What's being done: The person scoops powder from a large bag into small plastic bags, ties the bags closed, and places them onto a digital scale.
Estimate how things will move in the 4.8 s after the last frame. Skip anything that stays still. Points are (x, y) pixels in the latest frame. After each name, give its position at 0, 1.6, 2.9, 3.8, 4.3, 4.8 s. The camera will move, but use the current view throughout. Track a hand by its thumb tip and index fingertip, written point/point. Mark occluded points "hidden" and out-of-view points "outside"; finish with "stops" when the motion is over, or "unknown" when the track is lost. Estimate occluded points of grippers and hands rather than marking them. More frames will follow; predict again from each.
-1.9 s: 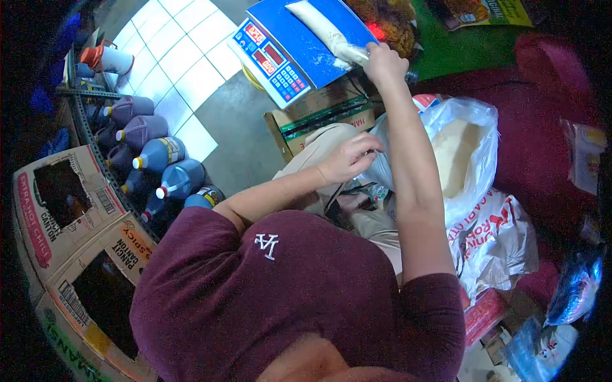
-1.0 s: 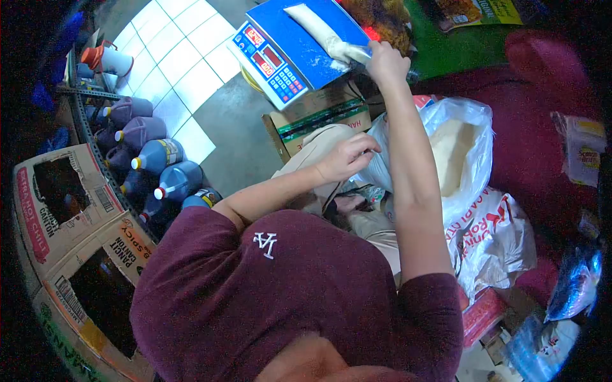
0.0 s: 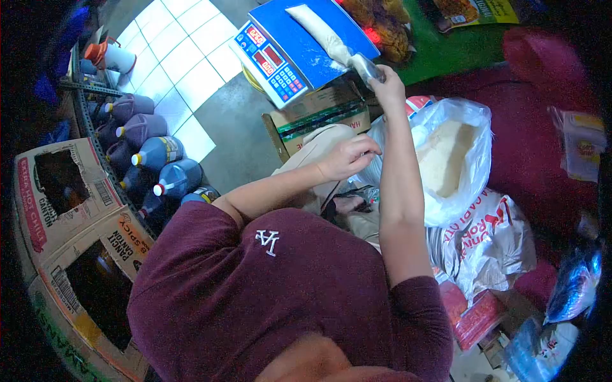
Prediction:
clear plastic bottle scoop: (366, 69) (465, 155) (357, 57) (390, 68) (450, 156) (460, 148)
left hand: (371, 157)/(377, 154) (380, 167)/(386, 164) (371, 151)/(379, 140) (375, 159)/(381, 154) (381, 169)/(386, 164) (383, 172)/(388, 167)
right hand: (369, 79)/(377, 67) (458, 168)/(474, 159) (354, 68)/(366, 58) (392, 83)/(404, 72) (442, 163)/(455, 159) (451, 155)/(464, 149)

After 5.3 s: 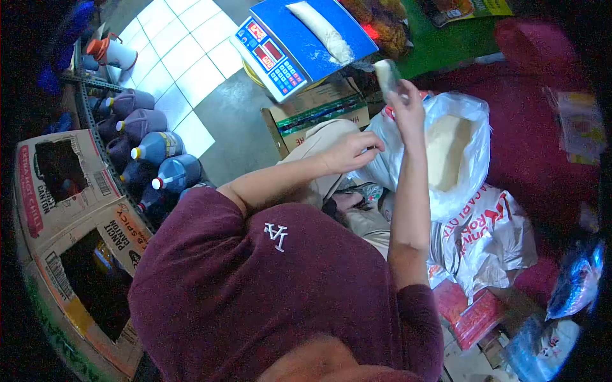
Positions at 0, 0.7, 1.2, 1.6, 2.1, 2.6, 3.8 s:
clear plastic bottle scoop: (387, 78) (357, 61) (363, 60) (444, 102) (433, 170) stops
small plastic bag filled with powder: (320, 30) (320, 30) (320, 30) (320, 30) (320, 30) (317, 23) outside
left hand: (375, 154)/(380, 150) (369, 142)/(373, 140) (369, 145)/(374, 143) (372, 148)/(377, 145) (359, 88)/(361, 79) (350, 59)/(353, 49) outside
right hand: (390, 93)/(399, 81) (364, 65)/(369, 56) (366, 67)/(374, 57) (440, 119)/(452, 111) (451, 228)/(471, 232) (415, 248)/(431, 251) (415, 242)/(428, 245)

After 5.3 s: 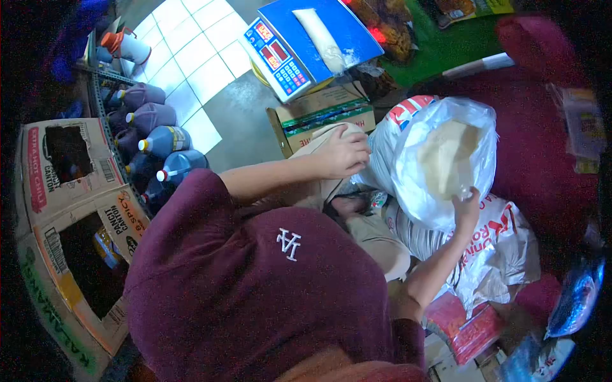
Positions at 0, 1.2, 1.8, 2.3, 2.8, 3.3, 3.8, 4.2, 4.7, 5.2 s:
clear plastic bottle scoop: (463, 180) (352, 76) (340, 66) (355, 74) (465, 149) (452, 141) (367, 95) (349, 77) stops
left hand: (359, 167)/(364, 161) (356, 160)/(359, 156) (356, 161)/(362, 152) (357, 159)/(360, 155) (294, 163)/(298, 161) (340, 173)/(351, 150) (353, 180)/(359, 176) stops
right hand: (456, 196)/(472, 188) (363, 87)/(363, 70) (344, 75)/(350, 61) (358, 87)/(367, 73) (458, 161)/(472, 154) (441, 153)/(457, 142) (367, 107)/(376, 91) (354, 87)/(360, 73) stops

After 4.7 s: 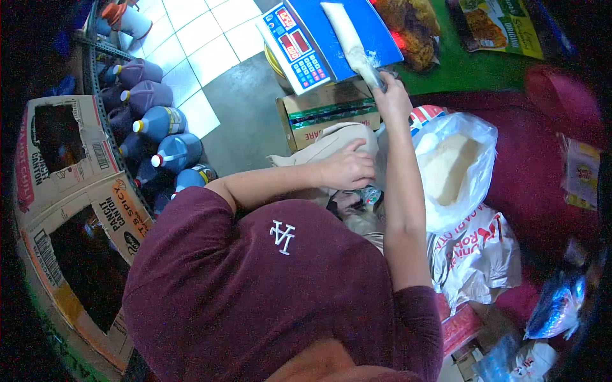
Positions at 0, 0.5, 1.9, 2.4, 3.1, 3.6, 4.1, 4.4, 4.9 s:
clear plastic bottle scoop: (371, 76) (371, 78) (442, 187) stops
small plastic bag filled with powder: (344, 32) (344, 32) (363, 19) (444, 260) (353, 262) (368, 232) (368, 228) hidden hidden
left hand: (366, 182)/(370, 180) (366, 183)/(372, 180) (384, 23)/(383, 18) (457, 288)/(460, 284) (395, 217)/(404, 214) (388, 195)/(395, 191) (389, 192)/(397, 190) (353, 167)/(361, 153) (341, 154)/(345, 144)
right hand: (377, 88)/(384, 74) (376, 92)/(383, 77) (440, 263)/(450, 264) (424, 302)/(445, 308) (365, 277)/(363, 275) (373, 242)/(372, 240) (374, 235)/(373, 232) (368, 259)/(370, 261) (331, 285)/(338, 279)

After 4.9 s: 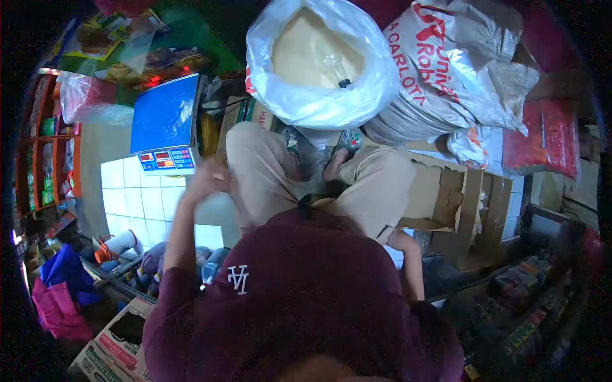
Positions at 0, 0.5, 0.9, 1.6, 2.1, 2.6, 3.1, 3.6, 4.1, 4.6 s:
small clear plastic bag: hidden hidden hidden hidden hidden hidden hidden (462, 60) (534, 93) (418, 83)
left hand: (224, 177)/(227, 166) (254, 155)/(248, 134) (141, 155)/(127, 129) unknown
right hand: (383, 242)/(389, 230) (377, 180)/(383, 167) (516, 189)/(535, 146) unknown

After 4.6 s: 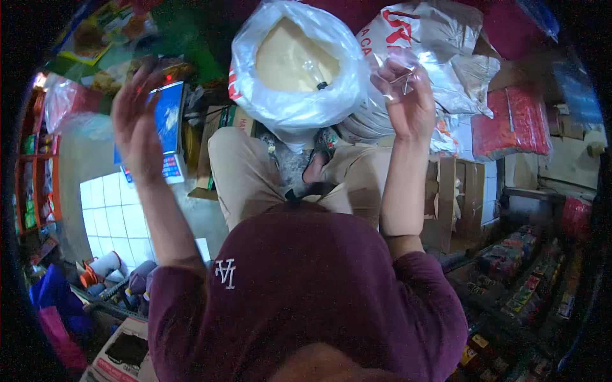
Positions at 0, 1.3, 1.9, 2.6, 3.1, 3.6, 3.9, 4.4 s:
clear plastic bottle scoop: (315, 74) (315, 74) (315, 74) (315, 74) (311, 64) (310, 55) (303, 49) (304, 61)
small clear plastic bag: (394, 74) (310, 108) (292, 78) (288, 43) (264, 31) (212, 32) (215, 33) (229, 34)
left hand: (158, 111)/(146, 81) (312, 108)/(311, 103) (283, 71)/(281, 59) (280, 43)/(276, 33) (251, 40)/(255, 34) (202, 44)/(204, 36) (208, 43)/(208, 34) (223, 44)/(228, 36)
right hand: (419, 76)/(409, 65) (307, 116)/(314, 113) (300, 97)/(301, 88) (309, 50)/(310, 54) (300, 69)/(311, 59) (310, 61)/(318, 46) (296, 53)/(307, 42) (301, 64)/(311, 54)

